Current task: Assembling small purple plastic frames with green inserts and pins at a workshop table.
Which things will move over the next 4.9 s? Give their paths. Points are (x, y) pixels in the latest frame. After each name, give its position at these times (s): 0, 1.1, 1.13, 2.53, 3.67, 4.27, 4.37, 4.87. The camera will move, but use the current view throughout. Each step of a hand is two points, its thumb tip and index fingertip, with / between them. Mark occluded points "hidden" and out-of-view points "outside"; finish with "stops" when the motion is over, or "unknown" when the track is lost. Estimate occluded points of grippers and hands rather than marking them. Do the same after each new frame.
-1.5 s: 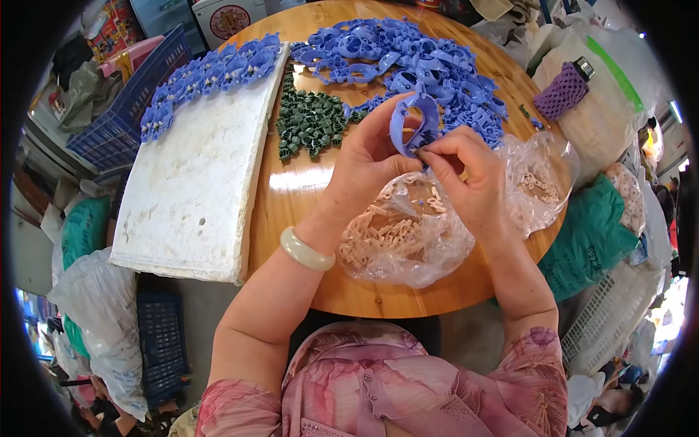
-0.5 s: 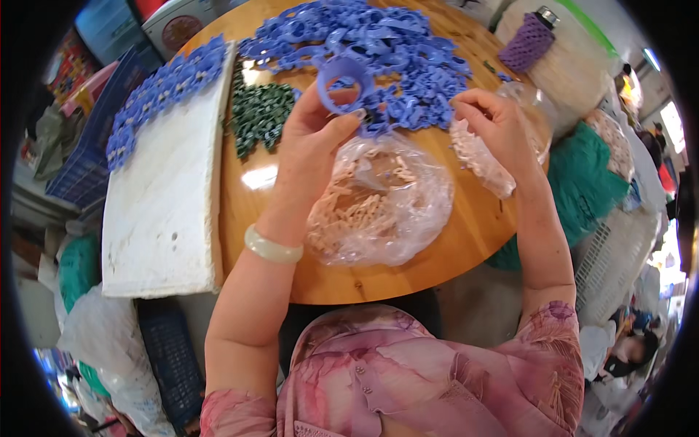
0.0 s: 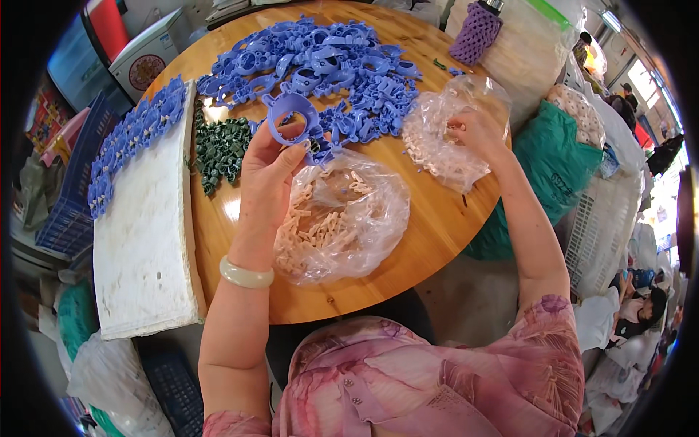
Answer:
purple plastic ring frame: (293, 122) (300, 122) (300, 122) (309, 125) (320, 128) (330, 139) (332, 139) (329, 116)
small beige pin: hidden (333, 124) (333, 124) (322, 131) hidden (339, 156) (338, 157) hidden
left hand: (301, 147)/(289, 113) (305, 142)/(296, 108) (305, 142)/(296, 107) (321, 158)/(295, 100) (336, 166)/(303, 102) (299, 141)/(325, 125) (297, 140)/(328, 127) (354, 178)/(352, 124)
right hand: (457, 131)/(454, 125) (348, 125)/(339, 118) (346, 125)/(337, 119) (343, 132)/(326, 116) (338, 136)/(344, 141) (358, 113)/(351, 110) (362, 114)/(353, 112) (367, 106)/(358, 109)

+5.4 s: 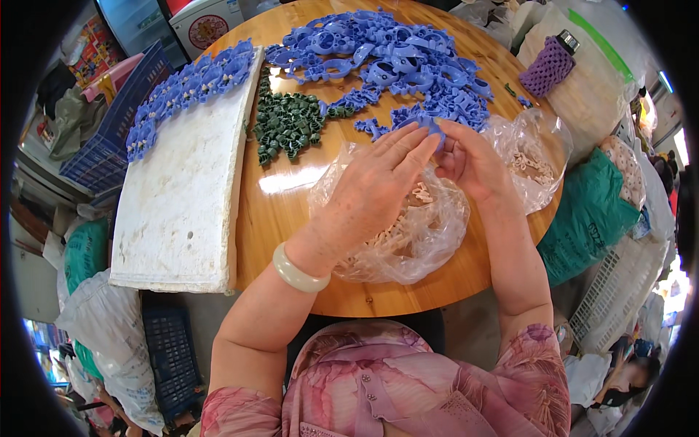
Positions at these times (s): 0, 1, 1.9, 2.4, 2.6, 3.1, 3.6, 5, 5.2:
purple plastic ring frame: (429, 131) (311, 91) (349, 107) (367, 114) (384, 125) (398, 148) (404, 158) (395, 159) (393, 159)
small purple plastic piece: hidden (407, 128) (389, 119) (410, 130) (409, 121) (400, 128) (404, 135) (392, 141) (390, 140)
left hand: (416, 180)/(437, 138) (288, 99)/(294, 80) (323, 108)/(332, 93) (339, 112)/(352, 98) (356, 120)/(368, 105) (380, 134)/(392, 124) (383, 140)/(400, 139) (377, 136)/(390, 133) (376, 136)/(387, 130)
right hand: (447, 120)/(438, 131) (408, 121)/(406, 124) (399, 111)/(393, 104) (406, 128)/(406, 127) (413, 119)/(410, 123) (409, 120)/(408, 122) (409, 126)/(413, 129) (401, 151)/(395, 134) (400, 150)/(396, 134)

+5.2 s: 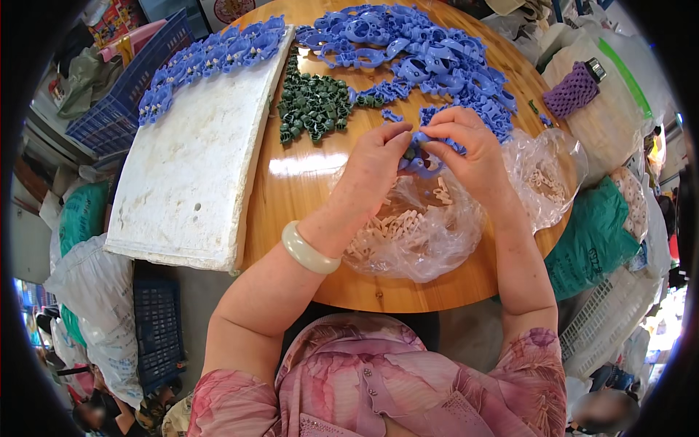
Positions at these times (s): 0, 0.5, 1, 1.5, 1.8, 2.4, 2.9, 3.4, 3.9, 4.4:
purple plastic ring frame: (421, 155) (415, 137) (384, 105) (380, 101) (379, 101) (381, 101) (388, 114) stops
small purple plastic piece: hidden hidden hidden hidden (423, 101) (413, 109) (402, 115) (401, 116) (401, 119) (401, 122)
left hand: (408, 130)/(417, 126) (396, 120)/(400, 112) (355, 92)/(365, 84) (350, 91)/(360, 83) (348, 91)/(360, 83) (350, 93)/(365, 85) (365, 101)/(377, 96) (366, 102)/(383, 101) (368, 103)/(385, 104) (369, 103)/(387, 106)
right hand: (429, 148)/(427, 131) (440, 130)/(438, 115) (430, 133)/(428, 123) (407, 129)/(405, 123) (436, 106)/(422, 95) (419, 120)/(416, 101) (412, 126)/(409, 109) (411, 128)/(409, 112) stops

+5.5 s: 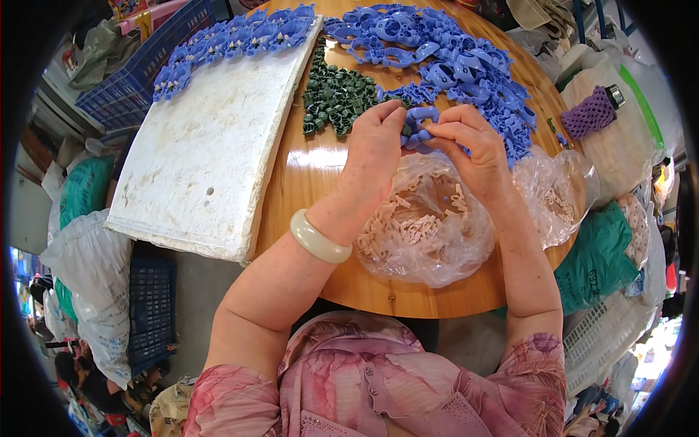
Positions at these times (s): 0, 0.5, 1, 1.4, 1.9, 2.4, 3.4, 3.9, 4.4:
purple plastic ring frame: (417, 127) (419, 121) (434, 115) (452, 115) (343, 71) (197, 64) (195, 70) stops
left hand: (398, 107)/(408, 104) (398, 102)/(406, 96) (403, 96)/(419, 86) (424, 110)/(430, 99) (311, 85)/(312, 68) (202, 76)/(184, 68) (197, 69)/(186, 60) (417, 80)/(410, 72) (441, 95)/(442, 88)
right hand: (433, 144)/(434, 130) (436, 137)/(440, 125) (468, 115)/(455, 101) (485, 106)/(475, 96) (490, 109)/(476, 96) (462, 129)/(452, 120) (467, 111)/(458, 107) (474, 157)/(469, 142) (495, 120)/(488, 116)

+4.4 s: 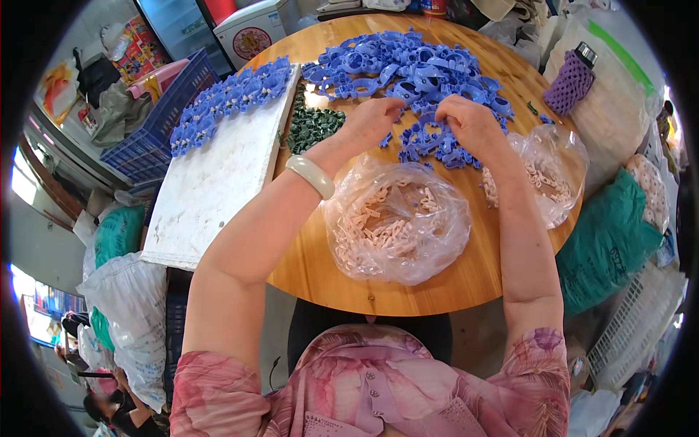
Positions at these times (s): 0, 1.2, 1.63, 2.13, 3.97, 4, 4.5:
purple plastic ring frame: (433, 116) (419, 142) (334, 97) (304, 96) (350, 106) stops
left hand: (398, 112)/(401, 105) (395, 131)/(424, 132) (315, 105)/(343, 90) (284, 104)/(308, 86) (338, 114)/(349, 92) stops
right hand: (452, 120)/(443, 117) (418, 114)/(412, 109) (403, 130)/(398, 129) (350, 151)/(347, 146) (368, 135)/(367, 123) (368, 135)/(367, 123) (363, 142)/(361, 130)

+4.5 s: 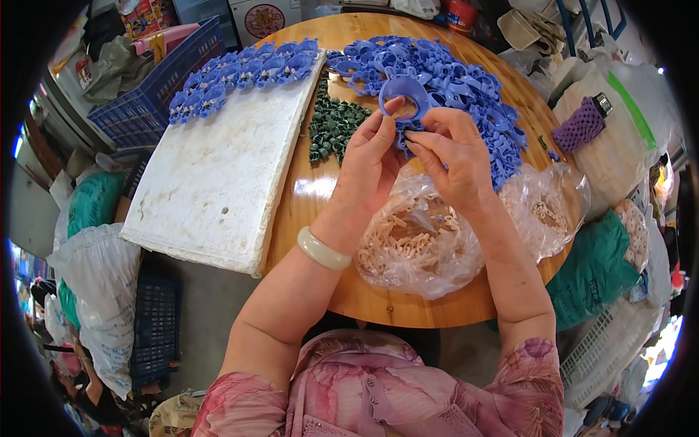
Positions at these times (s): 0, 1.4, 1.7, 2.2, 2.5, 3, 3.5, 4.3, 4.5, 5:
purple plastic ring frame: (405, 110) (421, 122) (431, 134) (451, 158) (452, 167) (454, 162) (451, 155) (448, 146) stops
dark green plastic insert: (407, 140) (422, 141) (431, 154) (445, 177) (447, 186) (449, 183) (447, 178) (450, 174) hidden hidden
small beige pin: hidden (434, 208) (459, 170) (448, 165) (447, 165) (445, 166) (447, 162) (446, 165) hidden hidden
left hand: (387, 114)/(402, 99) (408, 119)/(424, 115) (417, 132)/(430, 124) (433, 149)/(454, 150) (436, 156)/(456, 160) (440, 161)/(457, 153) (436, 160)/(455, 147) (440, 161)/(448, 132) (442, 167)/(441, 124) (447, 180)/(438, 121)
right hand: (414, 150)/(416, 137) (442, 214)/(435, 207) (473, 177)/(468, 167) (465, 163)/(456, 152) (465, 174)/(450, 166) (466, 172)/(453, 159) (466, 176)/(452, 154) (462, 171)/(465, 157) (455, 174)/(460, 169) (455, 174)/(457, 169)

